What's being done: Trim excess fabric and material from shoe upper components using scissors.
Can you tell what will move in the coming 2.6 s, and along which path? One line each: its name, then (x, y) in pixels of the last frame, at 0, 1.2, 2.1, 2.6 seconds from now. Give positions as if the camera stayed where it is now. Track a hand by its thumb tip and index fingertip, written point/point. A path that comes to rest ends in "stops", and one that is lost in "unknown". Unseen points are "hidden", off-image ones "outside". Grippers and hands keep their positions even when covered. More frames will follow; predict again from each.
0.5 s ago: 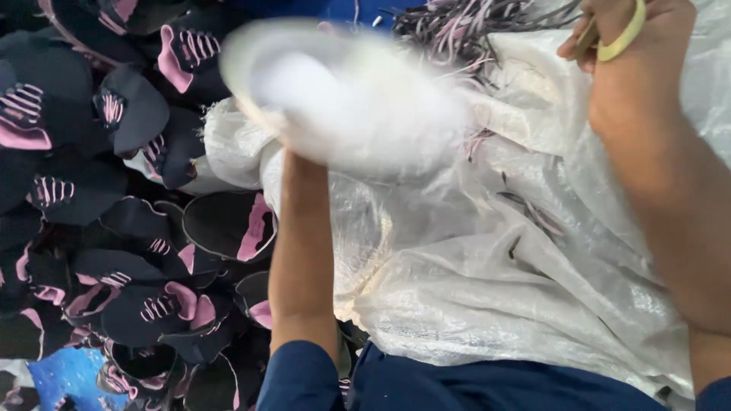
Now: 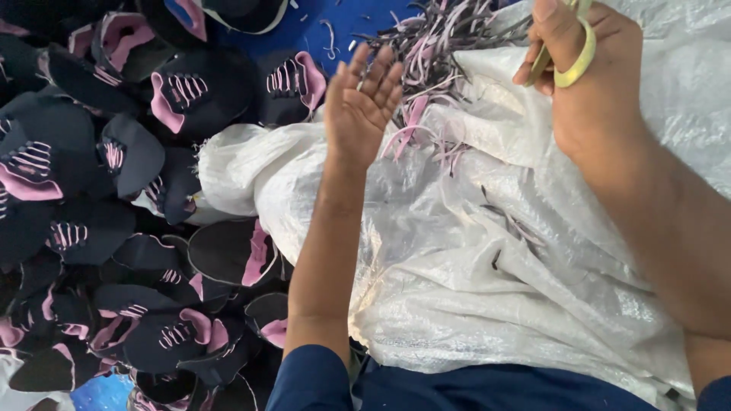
yellow-handled scissors: (568, 40) outside (484, 69) (406, 127)
navy shoe upper with pink lining: hidden hidden (431, 82) (438, 122)
left hand: (338, 69)/(366, 45) outside (428, 156)/(452, 151) (383, 175)/(377, 152)
right hand: (552, 11)/(542, 49) (517, 32)/(507, 65) (459, 126)/(464, 118) (424, 175)/(431, 163)

